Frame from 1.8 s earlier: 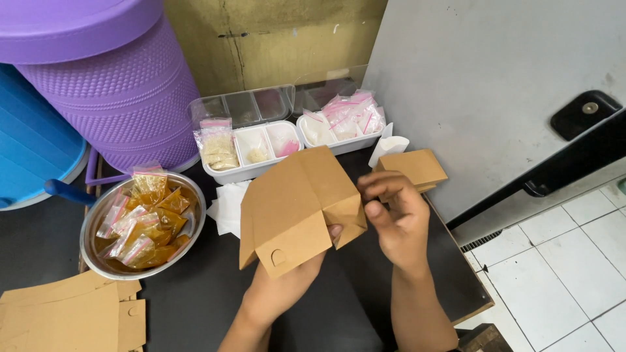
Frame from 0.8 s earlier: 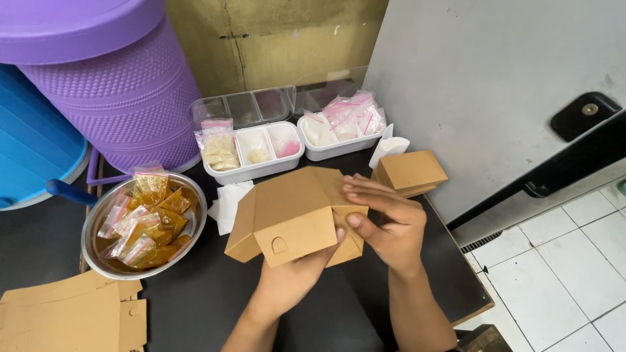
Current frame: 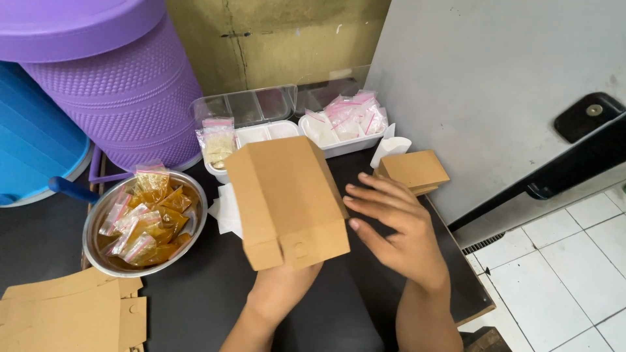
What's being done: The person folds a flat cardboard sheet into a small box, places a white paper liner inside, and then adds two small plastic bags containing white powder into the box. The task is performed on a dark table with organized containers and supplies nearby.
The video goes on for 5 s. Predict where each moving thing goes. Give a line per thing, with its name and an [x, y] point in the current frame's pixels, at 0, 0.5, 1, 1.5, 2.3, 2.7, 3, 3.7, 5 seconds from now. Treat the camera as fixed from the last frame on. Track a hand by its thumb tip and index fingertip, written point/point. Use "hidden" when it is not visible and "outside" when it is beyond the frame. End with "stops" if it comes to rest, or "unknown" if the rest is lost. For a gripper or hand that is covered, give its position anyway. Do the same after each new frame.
brown cardboard box: [288, 201] [301, 190] [329, 219] [304, 193] [314, 222] [307, 216] [307, 220] [301, 221] [309, 193]
left hand: [344, 265]/[337, 249] [345, 237]/[336, 231] [310, 238]/[314, 210] [336, 224]/[333, 218] [345, 230]/[339, 229] [346, 229]/[323, 254] [345, 230]/[324, 256] [340, 231]/[338, 219] [349, 235]/[355, 235]
right hand: [349, 218]/[346, 200] [354, 231]/[341, 216] [376, 214]/[370, 202] [351, 225]/[362, 214] [365, 220]/[366, 213] [367, 217]/[363, 217] [365, 220]/[360, 219] [346, 235]/[346, 224] [371, 226]/[366, 186]

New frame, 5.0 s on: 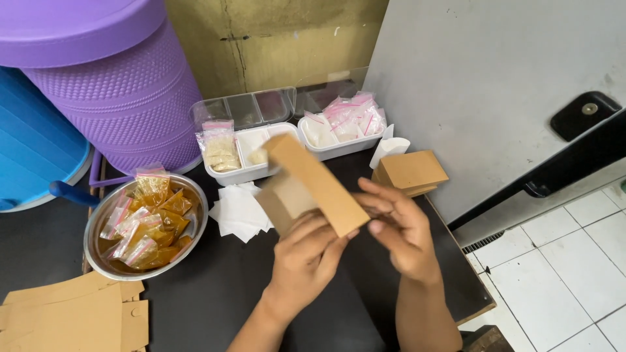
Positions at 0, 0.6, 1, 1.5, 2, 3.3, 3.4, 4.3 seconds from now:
brown cardboard box: [308, 191] [323, 171] [278, 218] [279, 212] [288, 218] [279, 205] stops
left hand: [348, 231]/[354, 231] [376, 262]/[367, 206] [309, 210]/[309, 191] [300, 214]/[304, 186] [331, 221]/[330, 199] [337, 227]/[333, 194] [337, 227]/[334, 194] [333, 223]/[324, 235]
right hand: [370, 222]/[365, 182] [365, 216]/[370, 184] [342, 236]/[344, 188] [351, 226]/[354, 231] [339, 237]/[377, 222] [352, 217]/[353, 212] [354, 215]/[355, 212] [342, 227]/[350, 217]

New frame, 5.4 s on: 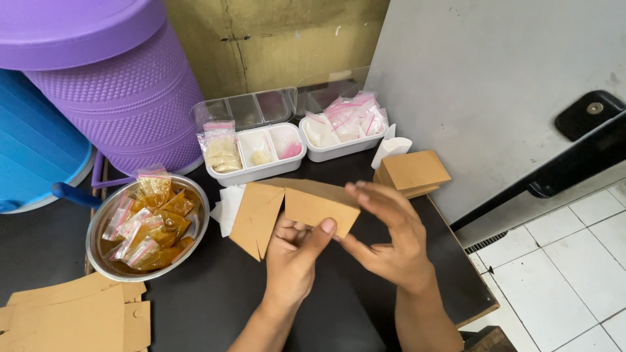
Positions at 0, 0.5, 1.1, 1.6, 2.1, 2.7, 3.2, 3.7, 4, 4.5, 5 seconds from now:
brown cardboard box: [289, 210] [336, 193] [339, 243] [332, 221] [333, 229] stops
white paper liner: hidden hidden hidden hidden hidden [250, 210] [248, 215] [323, 266] [328, 251] stops
left hand: [330, 226]/[321, 203] [312, 238]/[349, 205] [312, 242]/[301, 190] [309, 223]/[285, 184] [291, 233]/[270, 217] [262, 226]/[262, 224] [254, 224]/[255, 224] [308, 265]/[310, 267] [310, 254]/[298, 236] [319, 252]/[320, 237] [341, 275]/[336, 261]
right hand: [335, 231]/[359, 197] [372, 196]/[386, 162] [351, 202]/[352, 185] [360, 187]/[349, 161] [356, 207]/[358, 186] [366, 206]/[361, 199] [354, 213]/[351, 208] [311, 267]/[314, 256] [341, 246]/[345, 244] [348, 247]/[361, 254] [348, 250]/[353, 251]

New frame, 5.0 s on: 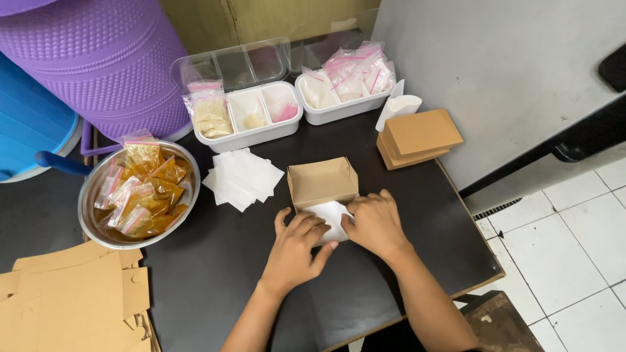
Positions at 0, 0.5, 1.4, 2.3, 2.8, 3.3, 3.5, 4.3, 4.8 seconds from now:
brown cardboard box: [324, 193] [324, 193] [324, 193] [324, 193] [318, 213] [309, 212] stops
white paper liner: [329, 220] [325, 221] [326, 224] [322, 238] stops
small zip bag of cream powder: hidden hidden hidden hidden hidden [200, 105] [211, 108] [202, 107] [260, 222]
left hand: [335, 243]/[330, 229] [331, 247]/[323, 240] [342, 260]/[329, 225] [288, 216]/[286, 196] [290, 211]/[282, 196] [220, 118]/[215, 111] [203, 102]/[193, 93] [199, 101]/[193, 97] [259, 201]/[253, 190]
right hand: [345, 217]/[351, 218] [339, 227]/[334, 221] [343, 218]/[331, 217] [366, 178]/[361, 195] [346, 186]/[345, 176] [262, 134]/[263, 143] [234, 108]/[230, 98] [209, 102]/[217, 98] [265, 193]/[263, 186]

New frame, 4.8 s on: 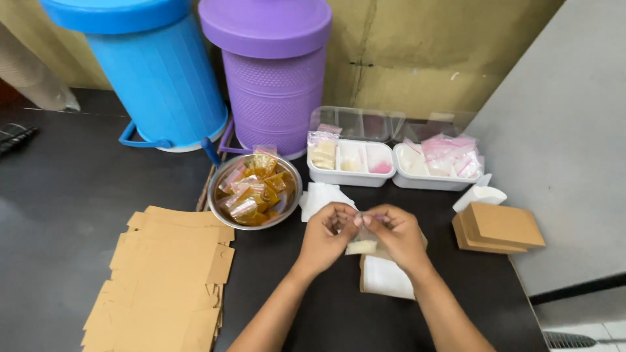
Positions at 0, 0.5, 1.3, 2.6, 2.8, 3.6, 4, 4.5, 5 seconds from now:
small zip bag of cream powder: [361, 236] [390, 255] [389, 265] [389, 266] [389, 268] [381, 267] [383, 271] [390, 270] [388, 268]
left hand: [360, 222]/[357, 212] [389, 245]/[388, 252] [380, 255]/[382, 256] [378, 247]/[382, 255] [376, 245]/[379, 254] [370, 245]/[371, 248] [394, 257]/[392, 256] [389, 250]/[398, 251] [387, 260]/[387, 242]
right hand: [364, 218]/[363, 212] [388, 246]/[388, 248] [384, 254]/[386, 253] [392, 253]/[398, 253] [393, 252]/[397, 250] [389, 249]/[391, 250] [383, 254]/[387, 256] [401, 250]/[398, 254] [387, 267]/[391, 254]

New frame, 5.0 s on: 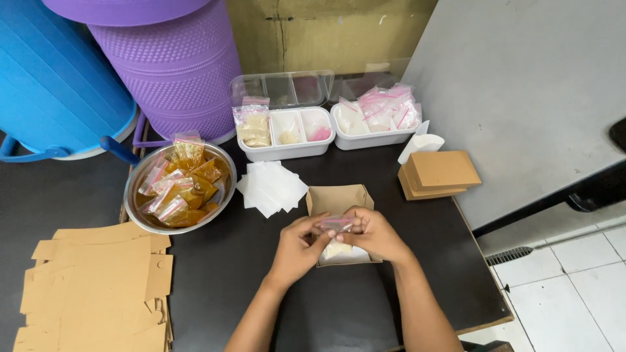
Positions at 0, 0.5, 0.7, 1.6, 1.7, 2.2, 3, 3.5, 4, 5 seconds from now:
small zip bag of white powder: hidden hidden hidden [350, 118] [350, 118] [350, 118] [351, 115] [350, 203] [348, 222] [346, 224]
left hand: [332, 233]/[330, 215] [321, 246]/[325, 240] [318, 242]/[321, 237] [312, 221]/[313, 219] [301, 213]/[305, 211] [351, 162]/[353, 149] [345, 105]/[342, 89] [346, 192]/[349, 187] [339, 215]/[350, 212] [333, 216]/[333, 211]
right hand: [336, 238]/[338, 224] [338, 250]/[333, 242] [330, 249]/[325, 233] [353, 209]/[350, 220] [374, 196]/[365, 213] [370, 142]/[362, 146] [363, 111]/[362, 109] [359, 192]/[360, 187] [359, 218]/[365, 210] [358, 221]/[372, 223]

